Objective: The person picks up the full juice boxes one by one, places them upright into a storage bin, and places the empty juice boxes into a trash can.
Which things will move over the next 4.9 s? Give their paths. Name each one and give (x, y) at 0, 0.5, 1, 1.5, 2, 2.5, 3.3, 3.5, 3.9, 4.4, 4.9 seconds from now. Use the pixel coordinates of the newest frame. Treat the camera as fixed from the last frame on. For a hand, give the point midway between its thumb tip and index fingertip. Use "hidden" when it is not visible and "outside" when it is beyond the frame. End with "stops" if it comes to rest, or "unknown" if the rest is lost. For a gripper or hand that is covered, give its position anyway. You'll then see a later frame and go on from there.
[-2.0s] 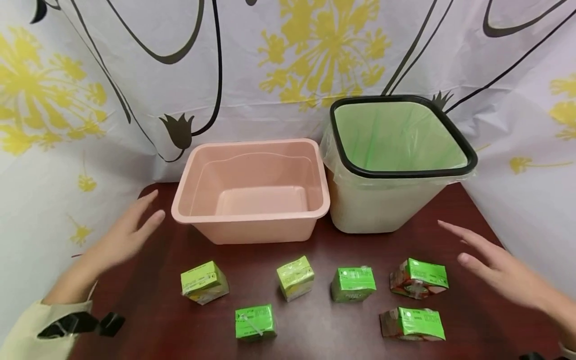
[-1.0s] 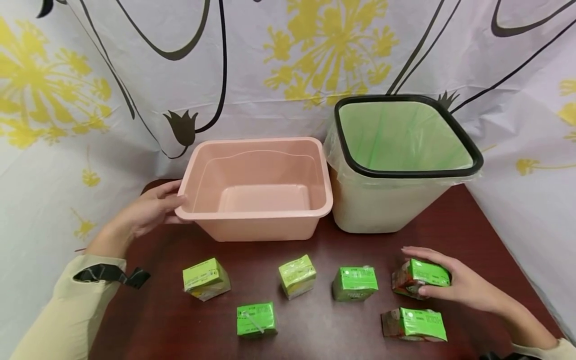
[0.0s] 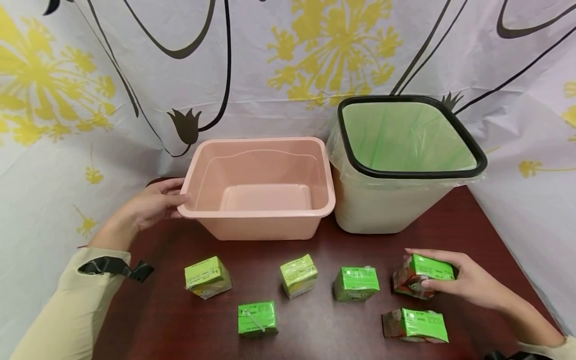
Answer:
red and green juice box: (425, 276) (438, 255) (426, 226) (377, 177) (298, 137) (269, 137) (248, 152) (250, 157) (249, 169) (252, 177) (255, 181)
right hand: (421, 266) (436, 242) (420, 209) (368, 154) (285, 112) (254, 121) (238, 142) (241, 147) (243, 162) (247, 171) (251, 174)

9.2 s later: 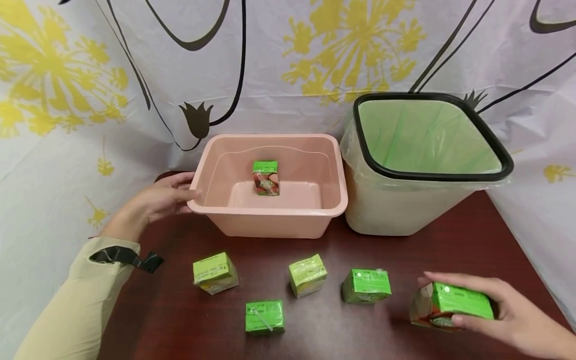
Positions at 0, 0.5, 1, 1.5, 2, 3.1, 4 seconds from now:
red and green juice box: (451, 306) (441, 251) (377, 181) (311, 141) (293, 141) hidden (298, 179)
right hand: (446, 295) (437, 232) (364, 153) (297, 121) (278, 126) unknown

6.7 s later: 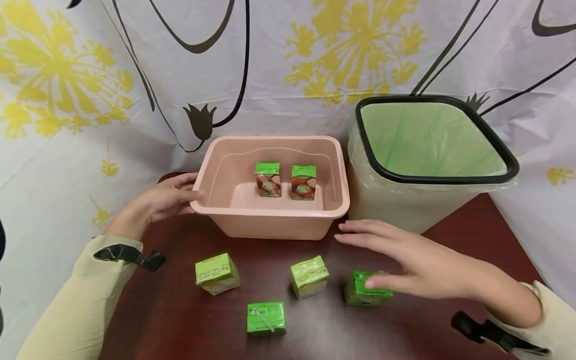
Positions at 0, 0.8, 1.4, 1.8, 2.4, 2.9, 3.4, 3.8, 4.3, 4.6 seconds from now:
green juice box: (369, 288) (369, 288) (368, 288) (369, 285) (387, 256) (375, 201) (312, 149) (280, 138) (261, 141) (256, 151)
right hand: (357, 263) (376, 283) (361, 283) (363, 277) (380, 242) (362, 179) (295, 129) (265, 121) (246, 127) (244, 141)

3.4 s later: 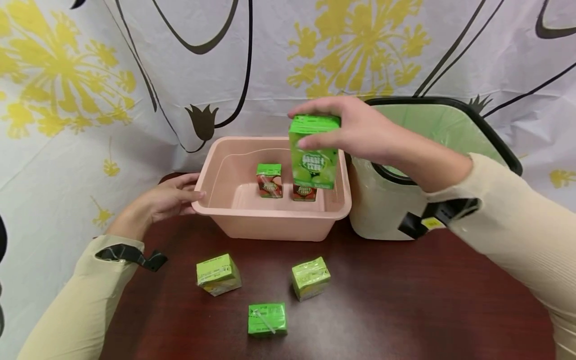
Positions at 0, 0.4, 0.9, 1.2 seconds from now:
green juice box: (315, 151) (283, 139) (263, 142) (258, 152)
right hand: (298, 130) (268, 122) (248, 128) (246, 141)

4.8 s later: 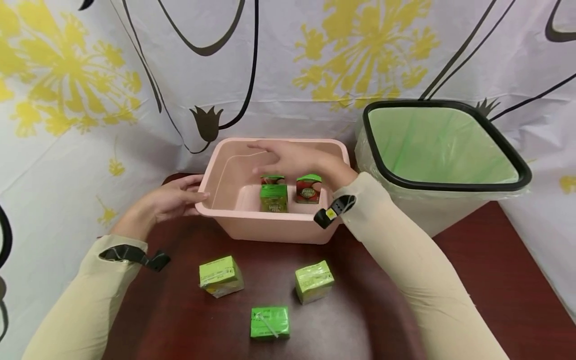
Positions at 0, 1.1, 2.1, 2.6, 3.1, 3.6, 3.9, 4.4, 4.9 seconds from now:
left hand: (215, 186) (215, 187) (215, 187) (215, 187) (212, 188) (193, 211) (200, 241) (231, 268) (241, 271)
right hand: (255, 158) (333, 233) unknown

